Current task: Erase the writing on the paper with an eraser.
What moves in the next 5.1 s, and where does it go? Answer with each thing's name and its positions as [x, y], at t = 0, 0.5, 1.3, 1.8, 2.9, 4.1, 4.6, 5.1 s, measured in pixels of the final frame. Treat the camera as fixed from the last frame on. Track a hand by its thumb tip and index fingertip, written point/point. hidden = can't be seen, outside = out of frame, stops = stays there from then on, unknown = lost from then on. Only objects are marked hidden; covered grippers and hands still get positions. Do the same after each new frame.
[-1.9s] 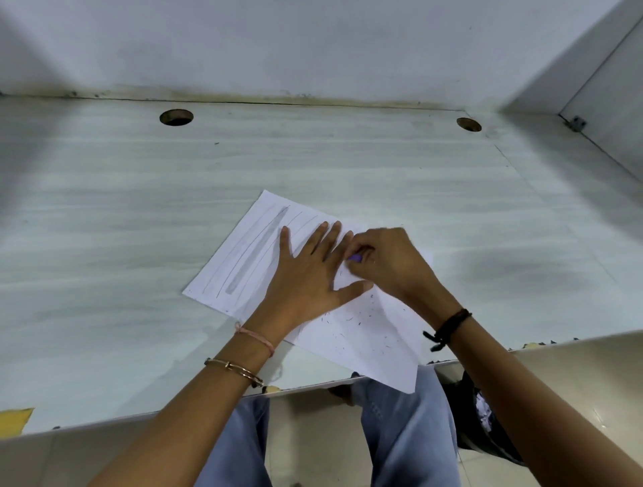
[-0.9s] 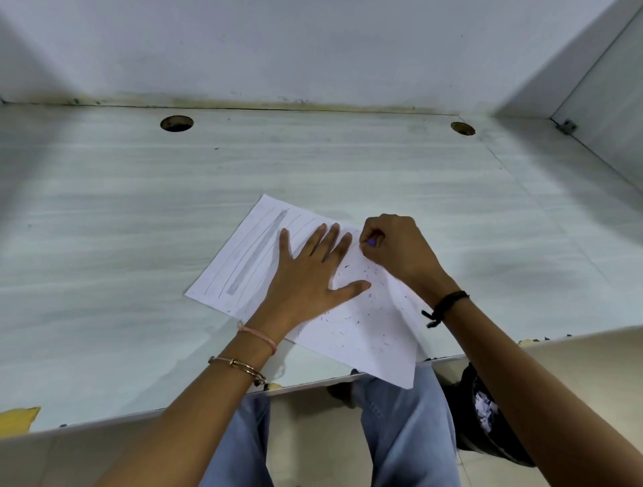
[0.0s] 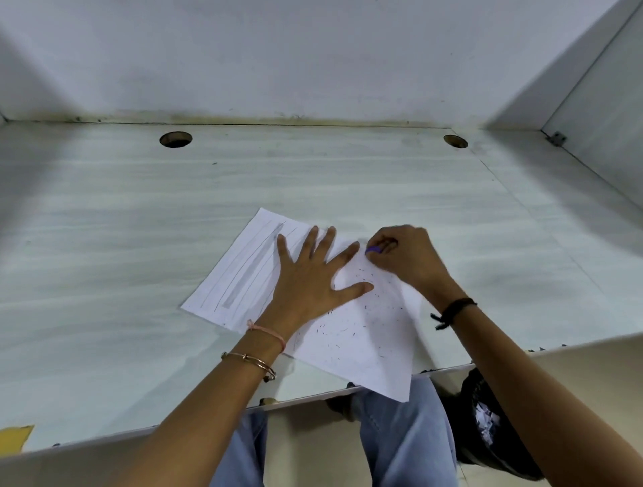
purple eraser: [374, 250] [367, 253] [373, 250] [381, 242] [343, 261] [306, 325] [312, 299] [310, 310]
white paper sheet with pencil marks: [313, 300] [314, 301] [313, 299] [314, 300] [321, 282] [319, 285] stops
left hand: [367, 284]/[355, 238] [369, 283]/[356, 238] [367, 284]/[355, 238] [369, 282]/[356, 238] [289, 270]/[306, 259] [303, 280]/[311, 249] stops
right hand: [372, 256]/[368, 253] [369, 258]/[365, 257] [373, 257]/[369, 256] [380, 248]/[377, 248] [340, 266]/[342, 264] [300, 336]/[300, 332] [307, 308]/[308, 306] [306, 317]/[306, 315]

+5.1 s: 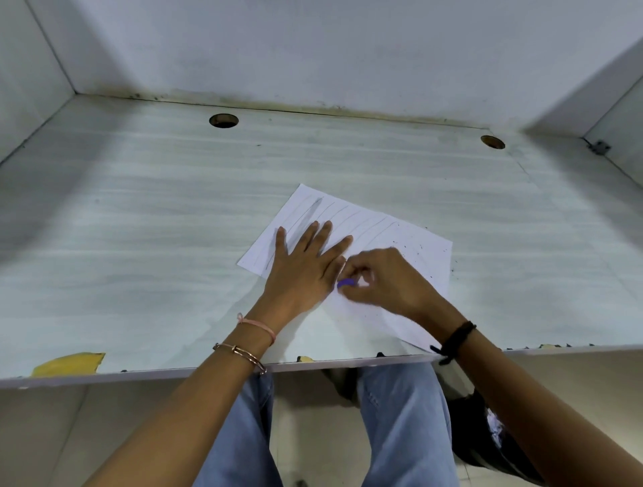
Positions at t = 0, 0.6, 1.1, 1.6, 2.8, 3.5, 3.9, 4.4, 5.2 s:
purple eraser: [347, 283] [350, 277] [345, 296] [355, 270] [363, 255] [357, 259] [348, 274] [358, 254] [360, 262]
right hand: [342, 289]/[342, 287] [346, 282]/[346, 280] [341, 304]/[340, 301] [352, 276]/[352, 274] [361, 262]/[358, 259] [357, 264]/[354, 264] [352, 281]/[348, 280] [357, 260]/[355, 260] [361, 268]/[356, 266]

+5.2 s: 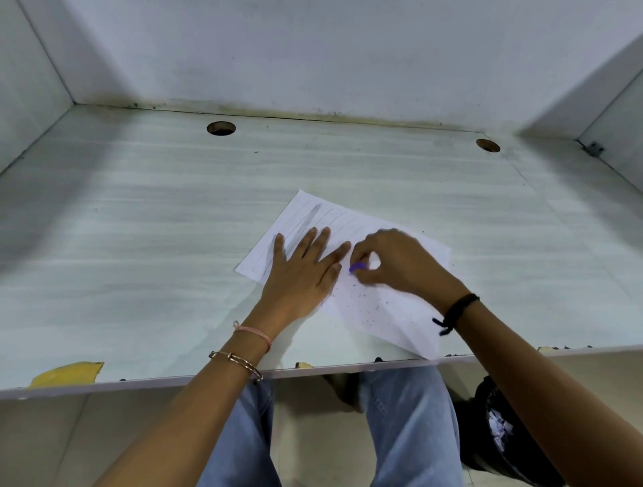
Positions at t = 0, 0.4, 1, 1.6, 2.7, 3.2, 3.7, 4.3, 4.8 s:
purple eraser: [358, 267] [358, 254] [373, 262] [370, 263] [362, 256] [379, 245] [366, 251] [372, 245] [382, 259]
white paper sheet with pencil marks: [352, 270] [351, 270] [353, 271] [348, 281] [347, 279] [347, 279] [346, 281] [347, 280] [345, 287]
left hand: [342, 262]/[347, 236] [335, 262]/[346, 236] [337, 262]/[349, 237] [371, 289]/[355, 242] [372, 289]/[355, 235] [370, 287]/[351, 233] [369, 289]/[351, 233] [369, 287]/[351, 233] [371, 284]/[358, 239]
right hand: [358, 273]/[353, 271] [358, 258]/[354, 255] [374, 269]/[368, 267] [373, 270]/[366, 266] [361, 262]/[359, 262] [376, 250]/[374, 250] [362, 259]/[361, 258] [366, 251]/[368, 251] [380, 265]/[378, 262]

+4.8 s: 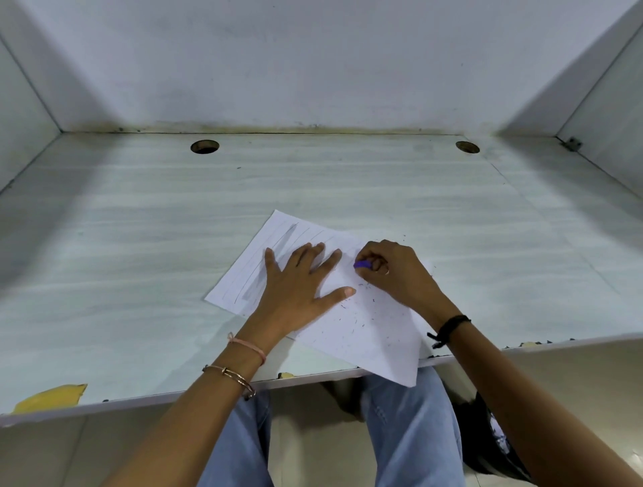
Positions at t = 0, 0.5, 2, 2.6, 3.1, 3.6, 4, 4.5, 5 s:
purple eraser: [363, 265] [348, 264] [356, 255] [360, 250] [371, 254] [359, 251] [374, 238] [367, 236] [376, 237]
left hand: [351, 290]/[339, 247] [359, 281]/[348, 238] [358, 281]/[348, 238] [357, 280]/[343, 235] [365, 272]/[352, 236] [364, 274]/[354, 232] [364, 274]/[353, 233] [366, 273]/[352, 231] [365, 273]/[347, 229]
right hand: [361, 271]/[359, 268] [351, 269]/[351, 270] [357, 260]/[355, 260] [359, 255]/[357, 255] [372, 260]/[371, 255] [363, 254]/[362, 255] [373, 243]/[371, 244] [365, 243]/[365, 243] [371, 243]/[371, 243]

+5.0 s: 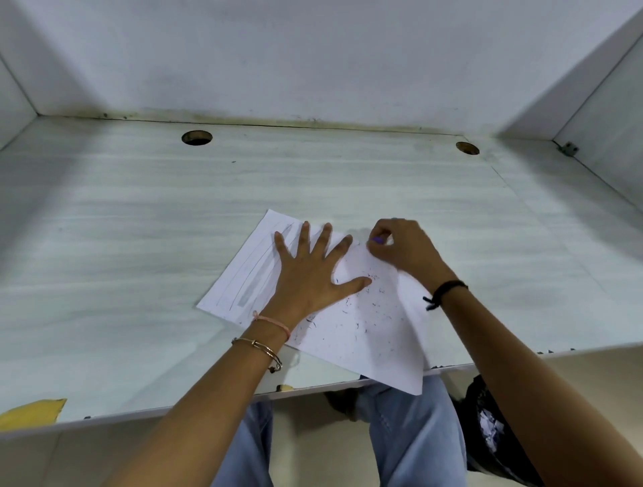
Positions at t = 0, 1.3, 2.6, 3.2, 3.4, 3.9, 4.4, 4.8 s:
purple eraser: [378, 240] [317, 285] [303, 299] [307, 313] [305, 328] [311, 294] [310, 327] [321, 285]
left hand: [366, 278]/[348, 231] [293, 275]/[303, 252] [296, 278]/[303, 248] [296, 277]/[304, 248] [296, 277]/[304, 247] [297, 276]/[304, 248] [296, 277]/[304, 247] [301, 267]/[305, 253]
right hand: [372, 246]/[372, 246] [313, 292]/[312, 288] [304, 308]/[301, 305] [309, 321]/[302, 317] [308, 339]/[300, 334] [311, 306]/[306, 301] [309, 336]/[302, 333] [319, 294]/[318, 291]

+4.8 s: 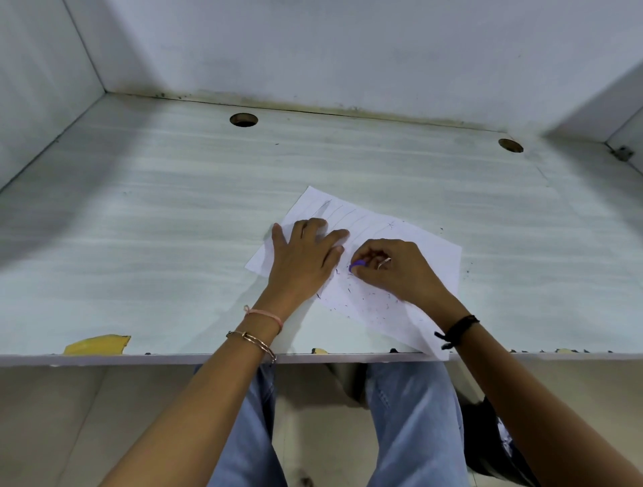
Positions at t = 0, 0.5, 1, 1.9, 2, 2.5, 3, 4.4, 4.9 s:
purple eraser: [358, 263] [355, 256] [344, 266] [351, 256] [357, 246] [374, 252] [369, 239] [361, 251] [391, 241]
left hand: [339, 244]/[342, 234] [341, 248]/[348, 225] [341, 248]/[348, 224] [339, 250]/[347, 223] [339, 248]/[347, 223] [339, 240]/[341, 227] [348, 245]/[355, 232] [352, 241]/[357, 223] [352, 239]/[357, 229]
right hand: [355, 271]/[354, 268] [350, 263]/[350, 263] [348, 271]/[345, 273] [347, 262]/[347, 262] [354, 250]/[356, 252] [376, 258]/[371, 254] [368, 245]/[366, 243] [364, 253]/[361, 254] [390, 244]/[388, 240]

